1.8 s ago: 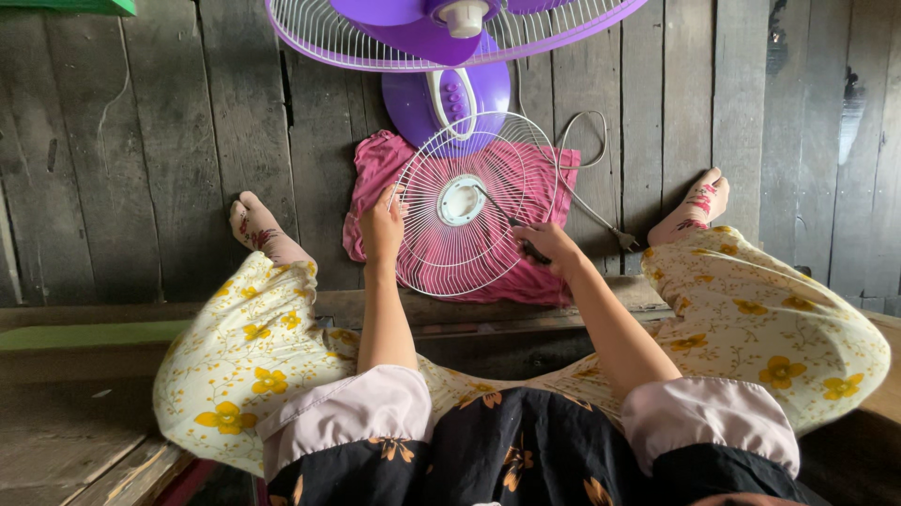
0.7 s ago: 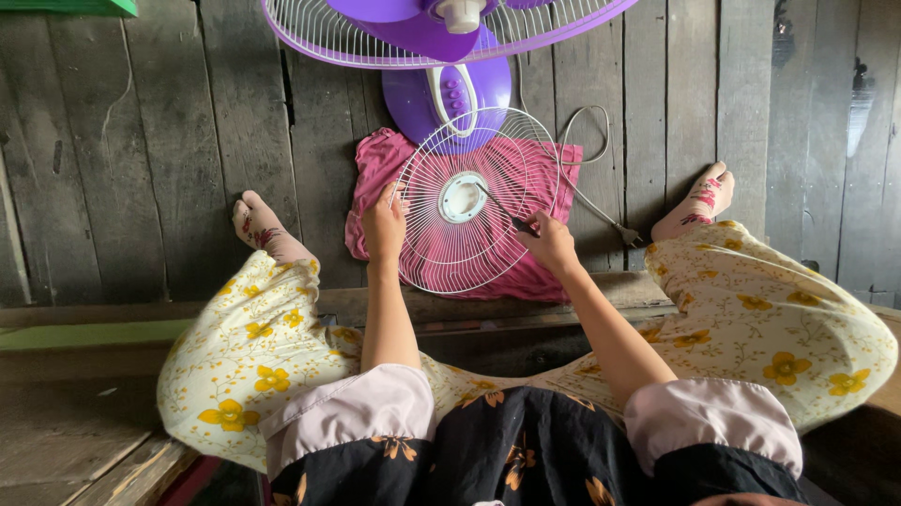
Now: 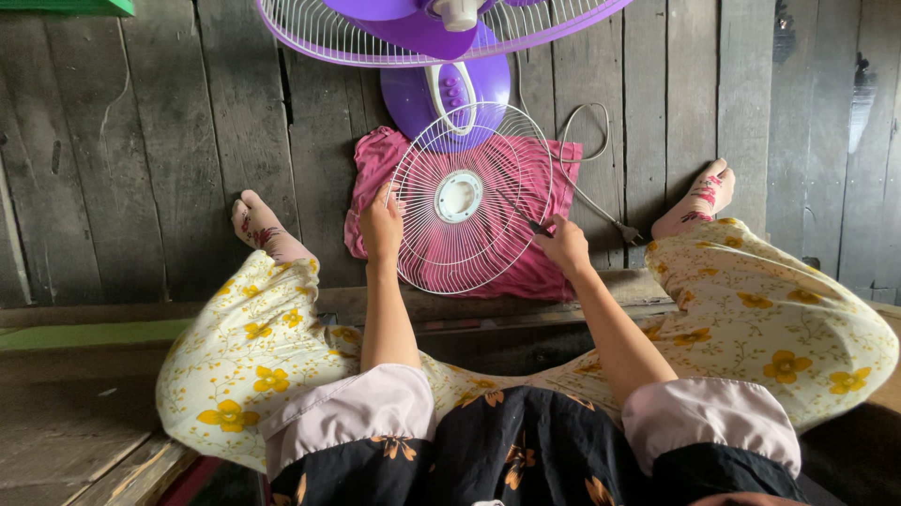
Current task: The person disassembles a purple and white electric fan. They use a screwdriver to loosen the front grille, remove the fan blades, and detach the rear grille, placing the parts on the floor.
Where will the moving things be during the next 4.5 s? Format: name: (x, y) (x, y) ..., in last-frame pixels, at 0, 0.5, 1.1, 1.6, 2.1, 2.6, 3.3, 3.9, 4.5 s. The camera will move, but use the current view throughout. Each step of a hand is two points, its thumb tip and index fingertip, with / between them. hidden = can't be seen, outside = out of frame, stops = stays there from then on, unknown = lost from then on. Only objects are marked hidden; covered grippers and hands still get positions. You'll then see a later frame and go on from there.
black-handled screwdriver: (527, 219) (529, 218) (532, 218) (537, 218) (542, 216) (512, 231) (508, 235) stops
right hand: (535, 238)/(546, 226) (531, 233)/(543, 221) (536, 234)/(547, 222) (540, 232)/(551, 220) (545, 227)/(555, 216) (521, 242)/(528, 232) (518, 247)/(523, 240) (516, 248)/(522, 242) (512, 246)/(516, 258)

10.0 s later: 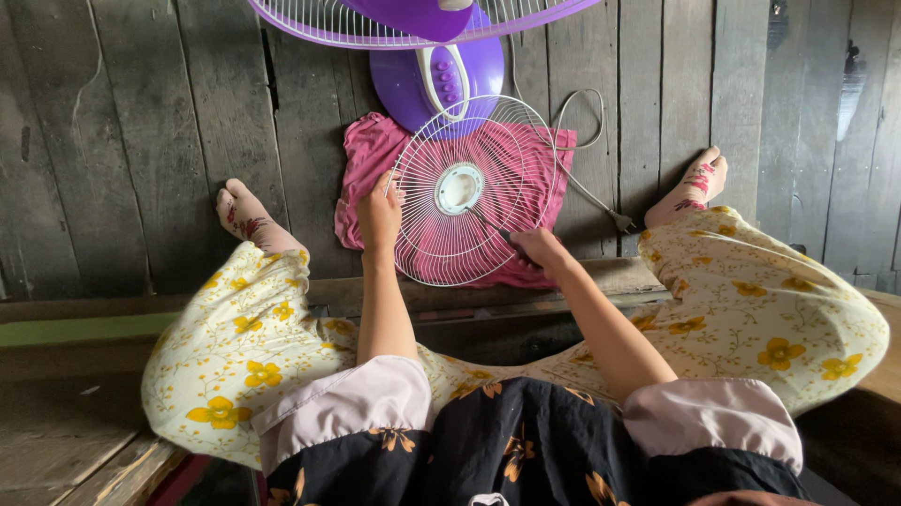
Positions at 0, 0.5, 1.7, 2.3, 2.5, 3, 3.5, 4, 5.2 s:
black-handled screwdriver: (504, 235) (506, 237) (500, 238) (533, 214) (531, 211) (525, 213) (480, 223) stops
right hand: (513, 236)/(512, 247) (510, 233)/(507, 246) (504, 250)/(513, 238) (535, 225)/(543, 217) (532, 219)/(540, 210) (528, 224)/(537, 215) (489, 233)/(490, 230) (485, 227)/(484, 238) (478, 240)/(490, 227)

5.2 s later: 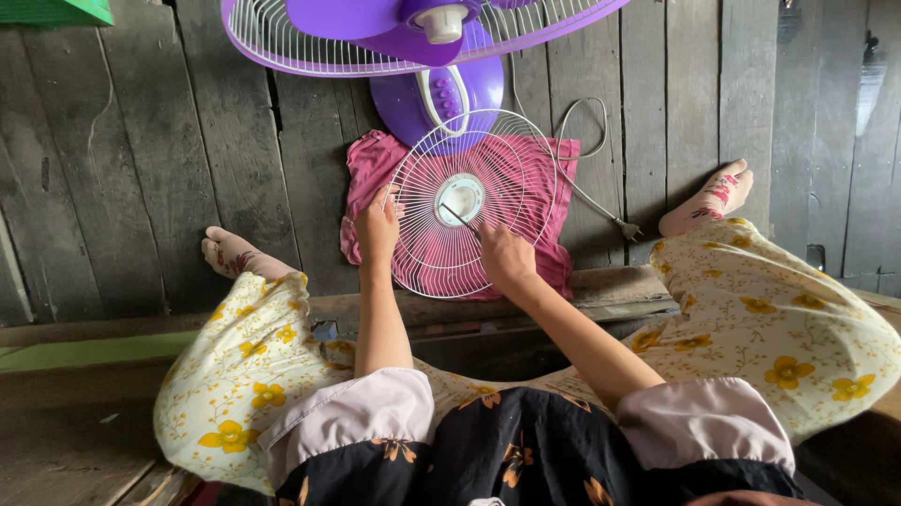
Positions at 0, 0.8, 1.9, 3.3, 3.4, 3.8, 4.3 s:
round white grille center cap: (459, 198) (458, 200) (458, 192) (456, 187) (459, 196) (448, 176) (439, 174)
right hand: (479, 248)/(490, 234) (482, 239)/(482, 239) (482, 243)/(483, 232) (489, 243)/(488, 227) (490, 232)/(493, 242) (484, 246)/(487, 227) (492, 245)/(491, 225)

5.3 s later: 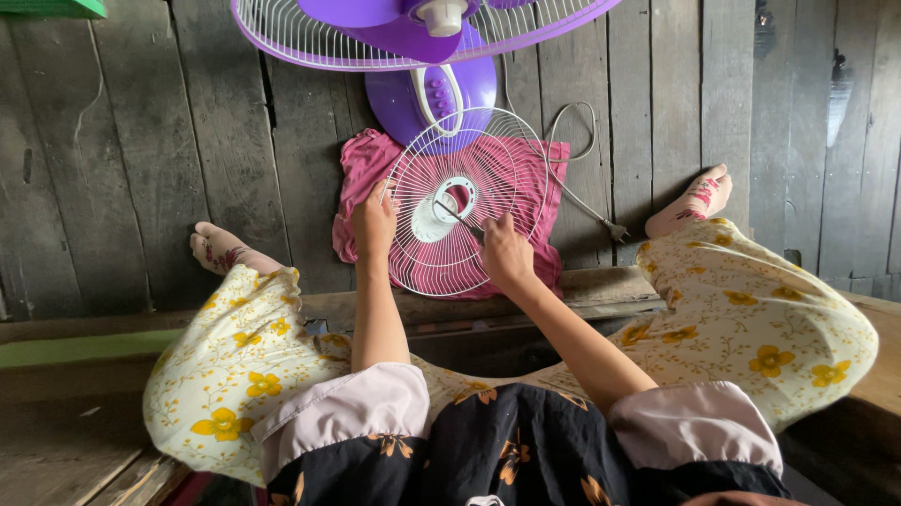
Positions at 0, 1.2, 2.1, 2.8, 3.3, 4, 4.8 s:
black-handled screwdriver: (472, 228) (488, 230) (476, 221) (474, 224) (472, 220) (452, 203) (461, 207)
left hand: (386, 194)/(387, 179) (427, 197)/(427, 190) (390, 227)/(362, 204) (396, 232)/(374, 213) (397, 230)/(377, 212) (396, 234)/(382, 206) (392, 238)/(380, 205)
right hand: (481, 244)/(487, 225) (491, 238)/(494, 240) (483, 234)/(491, 225) (481, 232)/(489, 225) (480, 226)/(485, 220) (461, 210)/(463, 201) (474, 209)/(487, 212)

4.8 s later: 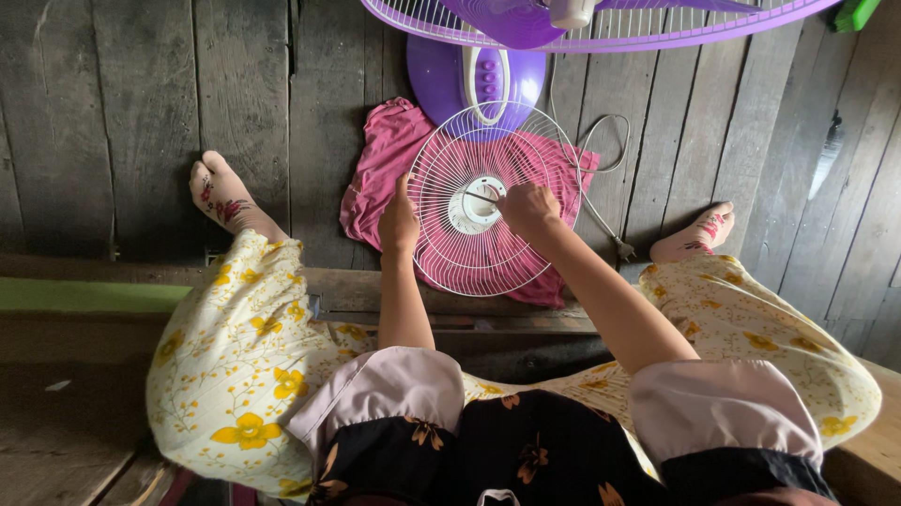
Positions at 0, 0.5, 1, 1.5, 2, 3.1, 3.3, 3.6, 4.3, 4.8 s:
black-handled screwdriver: (490, 200) (490, 201) (495, 201) (497, 201) (496, 200) (522, 261) (529, 256) (513, 205) (486, 195) (514, 211)
left hand: (407, 213)/(405, 174) (405, 208)/(407, 170) (407, 204)/(410, 168) (408, 198)/(412, 164) (410, 196)/(413, 162) (412, 190)/(415, 153) (413, 185)/(420, 152) (418, 184)/(425, 148) (430, 186)/(440, 152) (419, 184)/(425, 152)
right hand: (504, 206)/(516, 212) (498, 203)/(513, 209) (510, 208)/(520, 217) (515, 207)/(517, 195) (516, 214)/(516, 196) (514, 271)/(522, 254) (522, 263)/(523, 249) (502, 219)/(504, 216) (472, 185)/(480, 185) (500, 201)/(507, 199)

